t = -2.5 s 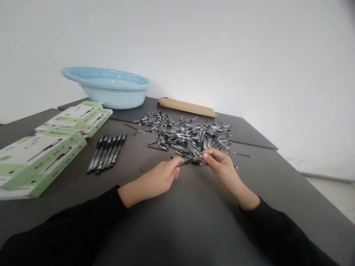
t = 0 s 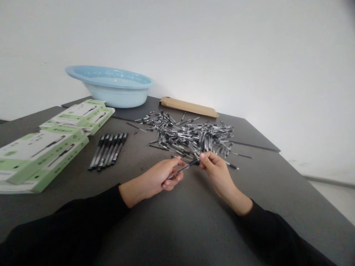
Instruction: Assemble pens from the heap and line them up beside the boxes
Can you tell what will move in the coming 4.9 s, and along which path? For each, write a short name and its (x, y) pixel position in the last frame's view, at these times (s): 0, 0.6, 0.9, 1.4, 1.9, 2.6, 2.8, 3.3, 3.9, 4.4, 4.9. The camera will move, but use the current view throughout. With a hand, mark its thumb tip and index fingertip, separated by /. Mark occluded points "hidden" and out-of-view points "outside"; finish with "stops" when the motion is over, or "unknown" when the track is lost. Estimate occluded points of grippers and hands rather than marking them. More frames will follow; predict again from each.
clear pen with black grip: (183, 168) (184, 167) (184, 167) (184, 164) (147, 134) (150, 136) (149, 136) (160, 143) (178, 153) (180, 158) (179, 158)
clear pen cap: hidden hidden hidden hidden hidden hidden hidden (189, 114) (204, 141) (199, 148) (196, 151)
left hand: (184, 158)/(185, 169) (186, 167)/(190, 174) (189, 169)/(190, 174) (188, 166)/(181, 179) (148, 132)/(153, 133) (151, 133)/(156, 136) (152, 133)/(157, 136) (162, 142)/(166, 144) (179, 157)/(180, 161) (181, 161)/(183, 165) (181, 162)/(183, 165)
right hand: (200, 154)/(201, 163) (200, 155)/(198, 161) (200, 158)/(199, 161) (198, 154)/(197, 161) (187, 123)/(187, 126) (178, 126)/(176, 125) (178, 126)/(176, 127) (188, 117)/(185, 115) (208, 142)/(205, 139) (207, 144)/(203, 141) (198, 150)/(196, 147)

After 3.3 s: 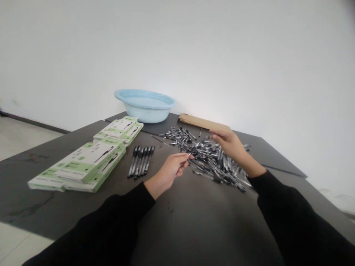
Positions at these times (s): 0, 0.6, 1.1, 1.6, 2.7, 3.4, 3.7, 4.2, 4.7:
clear pen with black grip: (188, 157) (206, 169) (207, 173) (207, 173) (204, 181) (190, 147) (174, 137) (174, 135) (176, 141)
clear pen cap: (213, 133) (229, 159) (225, 166) (223, 168) (217, 184) (201, 138) (183, 125) (183, 124) (187, 132)
left hand: (190, 156)/(193, 159) (209, 172)/(207, 176) (210, 176)/(210, 181) (210, 178)/(209, 180) (205, 183)/(205, 190) (189, 149)/(188, 155) (174, 140)/(174, 144) (173, 138)/(174, 144) (176, 142)/(176, 146)
right hand: (212, 136)/(209, 133) (234, 160)/(229, 158) (233, 162)/(227, 159) (225, 167)/(222, 165) (221, 186)/(215, 187) (225, 172)/(219, 161) (198, 193)/(189, 190) (173, 199)/(165, 199) (193, 186)/(186, 182)

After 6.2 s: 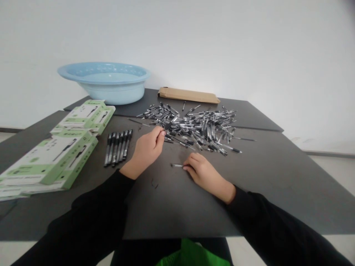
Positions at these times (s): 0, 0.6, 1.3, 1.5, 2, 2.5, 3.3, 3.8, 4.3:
clear pen with black grip: (164, 131) (159, 123) (217, 89) (210, 88) (134, 76) (102, 63) (151, 79) (195, 84) (172, 63)
clear pen cap: (172, 122) (163, 110) (225, 69) (217, 69) (135, 55) (99, 35) (159, 59) (206, 67) (182, 41)
clear pen barrel with black grip: (183, 166) (188, 154) (192, 156) stops
left hand: (163, 133)/(164, 137) (160, 129)/(160, 129) (217, 95)/(218, 96) (211, 92)/(212, 94) (140, 84)/(141, 84) (107, 71)/(112, 72) (155, 85)/(155, 87) (197, 89)/(196, 91) (176, 70)/(174, 72)
right hand: (185, 168)/(184, 170) (190, 156)/(187, 153) (198, 151)/(195, 146) (210, 141)/(205, 136) (215, 124)/(207, 120) (165, 112)/(156, 110) (195, 98)/(188, 96) (269, 90)/(260, 86) (264, 92)/(255, 89)

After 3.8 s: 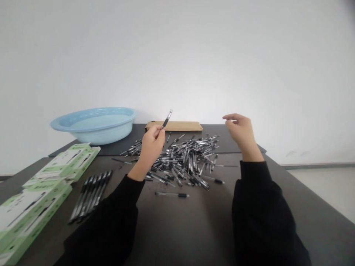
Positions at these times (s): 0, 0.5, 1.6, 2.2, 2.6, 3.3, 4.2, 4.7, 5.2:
clear pen with black grip: (163, 127) (139, 115) (124, 109) (126, 110) (127, 109) (129, 110) (125, 105) (125, 106) (128, 107)
clear pen cap: (170, 114) (144, 101) (130, 92) (132, 92) (132, 92) (134, 92) (130, 86) (131, 88) (134, 90)
clear pen barrel with black grip: (172, 194) (172, 194) (172, 194) (172, 194) (172, 194) hidden (158, 214) (158, 210) (161, 218)
left hand: (165, 131)/(165, 132) (143, 120)/(142, 121) (126, 114)/(128, 118) (130, 113)/(129, 119) (130, 112)/(129, 118) (132, 114)/(130, 120) (129, 109)/(127, 115) (128, 111)/(127, 116) (132, 113)/(129, 118)
right hand: (228, 123)/(222, 119) (226, 125)/(220, 122) (166, 170)/(167, 160) (171, 179)/(172, 165) (171, 178)/(171, 165) (151, 232)/(150, 201) (160, 216)/(163, 188) (165, 201)/(170, 179) (168, 179)/(170, 164)

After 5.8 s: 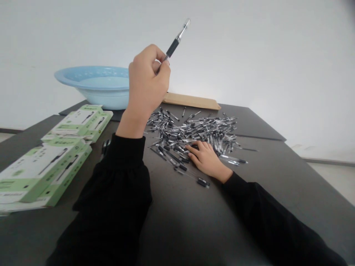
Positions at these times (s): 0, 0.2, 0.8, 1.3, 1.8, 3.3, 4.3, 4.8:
clear pen with black grip: (168, 57) (166, 56) (170, 60) (170, 60) (171, 60) (158, 137) stops
clear pen cap: (185, 27) (183, 26) (187, 33) (188, 33) (189, 32) (169, 124) (170, 126) (169, 127)
left hand: (166, 68)/(167, 73) (165, 66)/(166, 71) (168, 71)/(168, 76) (168, 71)/(170, 74) (170, 69)/(170, 75) (158, 137)/(157, 145) (156, 139)/(157, 143) (155, 140)/(156, 143)
right hand: (189, 154)/(185, 147) (192, 152)/(190, 140) (188, 155)/(191, 141) (185, 144)/(182, 145) (178, 142)/(177, 142) (180, 130)/(178, 122) (180, 124)/(181, 118) (181, 128)/(177, 123)

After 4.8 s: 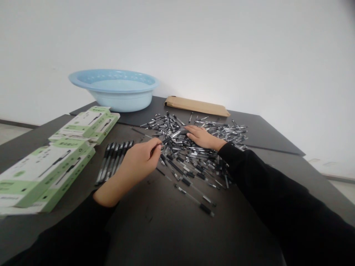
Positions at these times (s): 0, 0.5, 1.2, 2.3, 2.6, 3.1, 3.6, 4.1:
clear pen with black grip: (162, 143) (159, 140) (158, 140) (128, 123) (129, 123) (123, 122) (120, 128) (122, 129)
clear pen cap: (176, 134) (173, 131) (172, 130) (141, 109) (141, 109) (132, 109) (131, 115) (132, 116)
left hand: (161, 147)/(161, 150) (158, 145)/(159, 146) (156, 143)/(158, 146) (124, 127)/(129, 128) (125, 128)/(130, 129) (121, 126)/(126, 130) (117, 131)/(122, 134) (118, 133)/(123, 135)
right hand: (187, 134)/(184, 128) (184, 148)/(183, 137) (184, 150)/(183, 138) (157, 142)/(158, 132) (163, 144)/(162, 138) (165, 133)/(161, 125) (156, 127)/(155, 124) (162, 126)/(161, 124)

